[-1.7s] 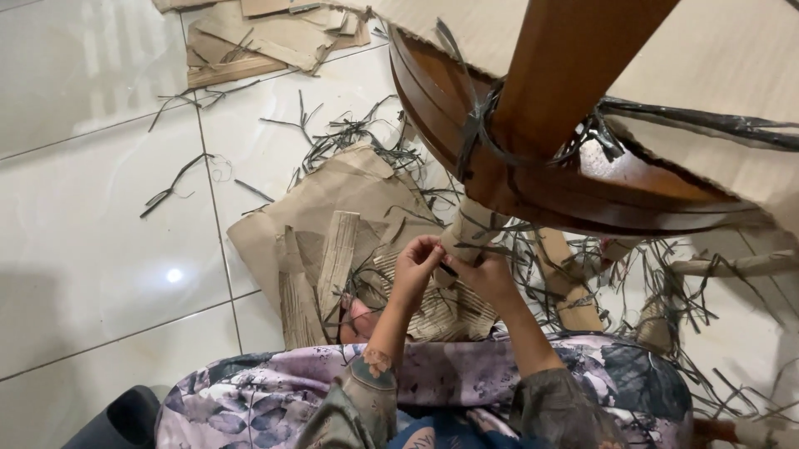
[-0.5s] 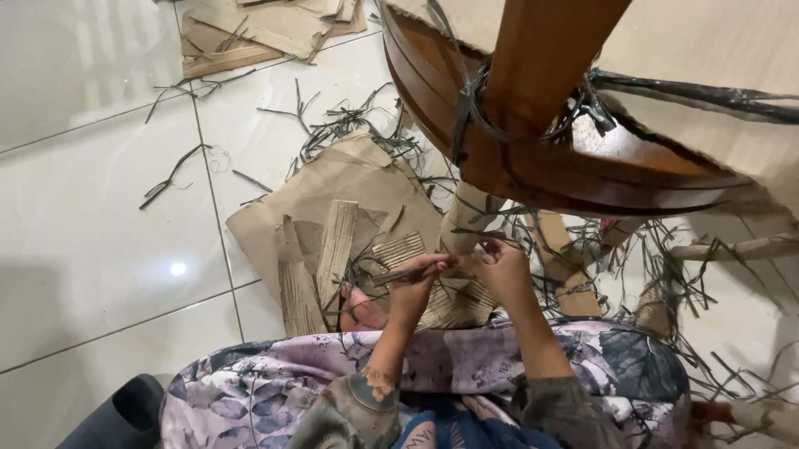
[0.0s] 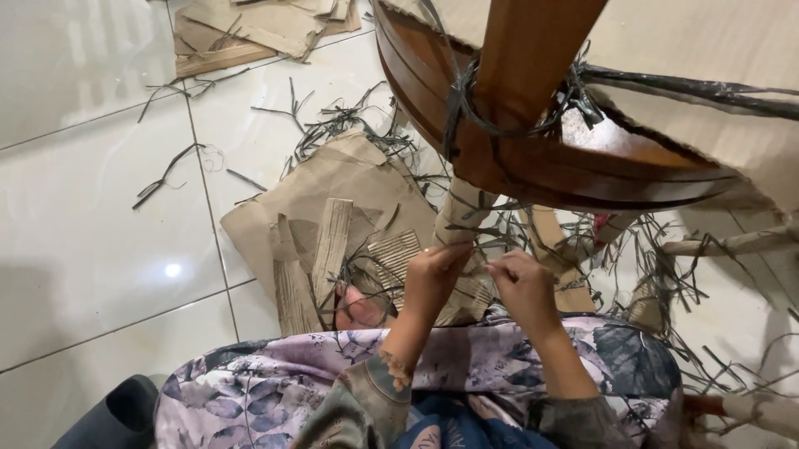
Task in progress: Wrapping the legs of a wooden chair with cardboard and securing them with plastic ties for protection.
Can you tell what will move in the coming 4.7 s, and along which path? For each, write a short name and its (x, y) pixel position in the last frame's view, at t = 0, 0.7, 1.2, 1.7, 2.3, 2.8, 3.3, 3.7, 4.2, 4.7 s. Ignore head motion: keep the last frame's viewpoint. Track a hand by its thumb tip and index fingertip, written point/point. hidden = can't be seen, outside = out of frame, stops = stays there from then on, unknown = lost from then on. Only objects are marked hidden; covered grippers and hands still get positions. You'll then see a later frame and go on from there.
dark plastic tie strip: (477, 253) (454, 253) (447, 260) (447, 265) (467, 245) (471, 259) (469, 256) (465, 255) stops
left hand: (467, 253)/(470, 247) (456, 256)/(455, 264) (434, 258)/(420, 240) (434, 251)/(437, 268) (431, 236)/(439, 248) (463, 252)/(462, 253) (465, 252)/(466, 249) (461, 258)/(466, 254) stops
right hand: (484, 269)/(485, 264) (465, 257)/(465, 253) (463, 264)/(456, 261) (455, 264)/(457, 258) (482, 243)/(485, 242) (483, 263)/(480, 258) (459, 272)/(461, 273) (470, 258)/(472, 252) (462, 262)/(468, 255) (463, 263)/(465, 252)

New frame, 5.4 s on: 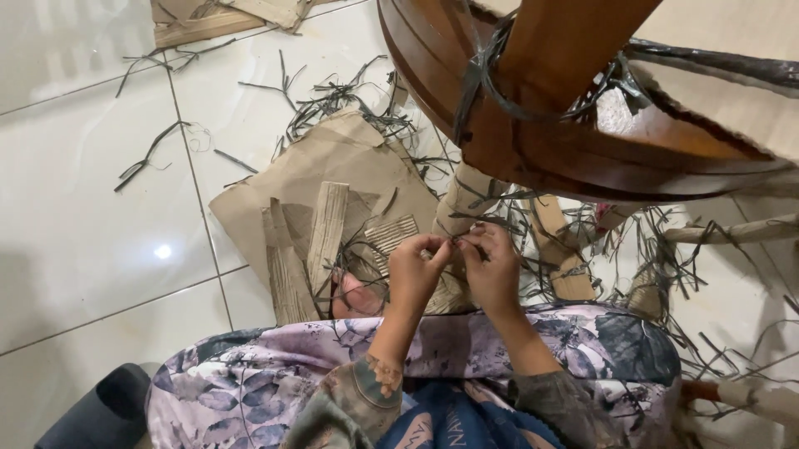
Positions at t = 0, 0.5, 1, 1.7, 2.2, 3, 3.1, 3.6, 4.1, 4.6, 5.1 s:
dark plastic tie strip: hidden hidden hidden (384, 254) (387, 259) (541, 243) (545, 241) (537, 219) (488, 212) (451, 226) (429, 232)
left hand: (448, 248)/(447, 246) (457, 251)/(453, 241) (421, 254)/(419, 242) (400, 316)/(404, 317) (397, 316)/(400, 318) (404, 334)/(411, 328) (404, 332)/(412, 327) (429, 255)/(426, 248) (424, 231)/(417, 218) (431, 234)/(432, 221) (414, 235)/(417, 228)
right hand: (462, 242)/(478, 230) (471, 243)/(470, 231) (485, 257)/(485, 246) (411, 277)/(406, 265) (411, 278)/(411, 275) (569, 266)/(564, 248) (567, 260)/(565, 240) (539, 212)/(538, 213) (492, 213)/(494, 215) (474, 216)/(472, 222) (444, 261)/(463, 235)

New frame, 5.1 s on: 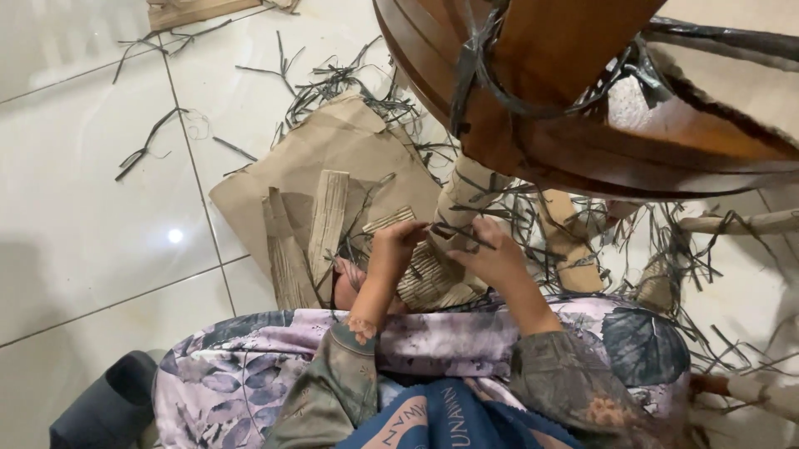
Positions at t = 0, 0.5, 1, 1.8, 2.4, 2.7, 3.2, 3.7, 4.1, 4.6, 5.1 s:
dark plastic tie strip: (439, 227) (428, 230) (443, 241) (443, 247) (464, 247) (458, 246) (451, 244) stops
left hand: (423, 229)/(427, 222) (406, 242)/(413, 235) (439, 267)/(446, 260) (450, 272)/(450, 270) (463, 246)/(460, 246) (459, 252)/(456, 247) (450, 252)/(451, 239) (445, 256)/(446, 240) (447, 247)/(448, 247) (438, 242)/(430, 234) (430, 240)/(432, 236)
right hand: (455, 257)/(474, 230) (428, 235)/(454, 236) (439, 245)/(445, 247) (430, 250)/(459, 233) (468, 273)/(459, 270) (463, 273)/(464, 280) (453, 256)/(460, 249) (447, 258)/(456, 249) (459, 248)/(458, 244) (457, 253)/(456, 247) (456, 254)/(457, 248)

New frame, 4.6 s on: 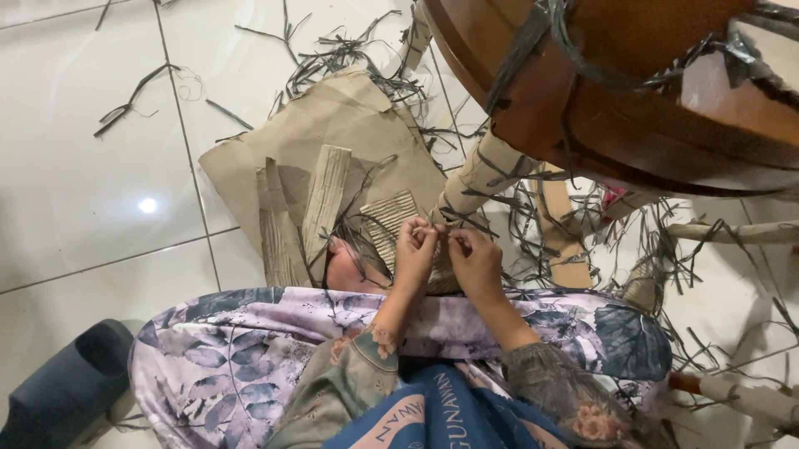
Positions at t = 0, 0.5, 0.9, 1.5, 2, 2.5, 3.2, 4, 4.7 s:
left hand: (435, 231)/(426, 222) (428, 228)/(430, 224) (408, 225)/(415, 230) (400, 208)/(408, 220) (443, 241)/(444, 245) (442, 240)/(443, 237) (448, 239)/(450, 229) (445, 239)/(445, 231) (442, 241)/(441, 230)
right hand: (453, 243)/(453, 237) (452, 244)/(453, 238) (453, 247)/(457, 241) (473, 233)/(470, 227) (471, 238)/(474, 232) (460, 257)/(457, 253) (461, 246)/(461, 248) (456, 248)/(457, 245) (450, 240)/(453, 236)

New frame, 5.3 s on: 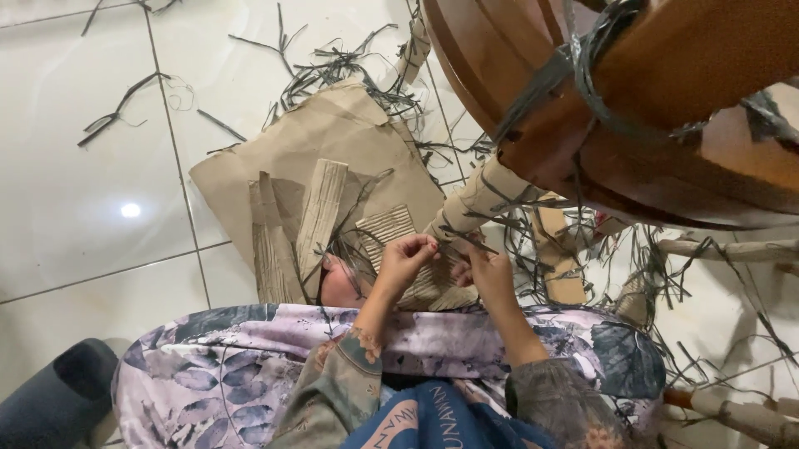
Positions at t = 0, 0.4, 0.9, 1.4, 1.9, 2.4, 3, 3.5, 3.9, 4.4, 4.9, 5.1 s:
short dark plastic tie strip: hidden hidden hidden hidden (403, 246) (415, 251) (507, 292) hidden hidden hidden hidden hidden
long dark plastic tie strip: hidden hidden hidden hidden hidden (379, 244) (379, 244) (379, 244) (391, 259) (388, 242) (394, 234) (399, 237)
left hand: (439, 246)/(439, 243) (439, 248)/(440, 244) (427, 233)/(429, 232) (408, 297)/(409, 285) (397, 281)/(398, 277) (393, 283)/(394, 281) (403, 296)/(399, 295) (405, 309)/(402, 304) (401, 309)/(409, 295) (408, 311)/(401, 308) stops
right hand: (463, 238)/(457, 259) (443, 250)/(450, 249) (467, 269)/(463, 266) (441, 290)/(440, 292) (398, 254)/(398, 241) (410, 235)/(414, 243) (485, 271)/(504, 284) (401, 278)/(405, 277) (399, 262)/(394, 260) (381, 267)/(382, 246) (409, 211)/(407, 212) (427, 203)/(423, 209)

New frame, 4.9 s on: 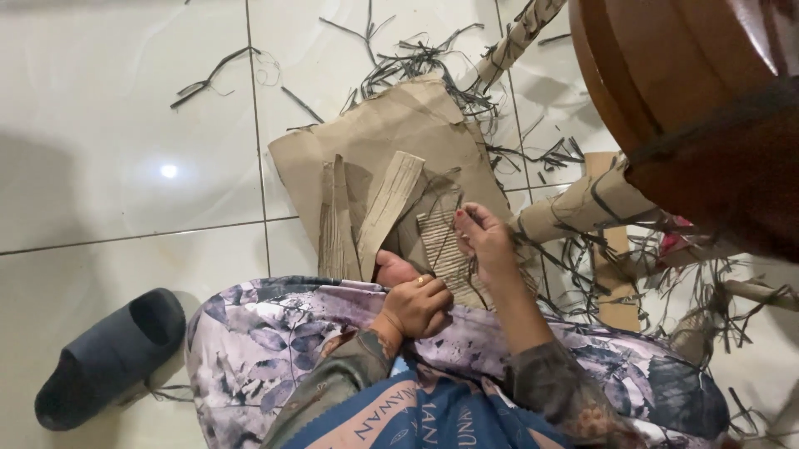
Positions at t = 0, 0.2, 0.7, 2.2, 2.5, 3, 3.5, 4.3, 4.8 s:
long dark plastic tie strip: (449, 231) (456, 234) (479, 229) (501, 273) (533, 300) (551, 278) (683, 319) hidden hidden
left hand: (448, 310)/(443, 306) (445, 307)/(440, 304) (449, 313)/(442, 309) (486, 240)/(488, 252) (510, 249)/(513, 263) (434, 233)/(435, 220) (464, 305)/(460, 273) (480, 311)/(489, 280) (481, 305)/(493, 284)
right hand: (461, 211)/(459, 212) (483, 205)/(478, 210) (516, 253)/(516, 248) (578, 323)/(574, 289) (511, 328)/(518, 315) (624, 307)/(614, 302) (663, 297)/(671, 332) (687, 254)/(714, 238) (604, 351)/(613, 338)

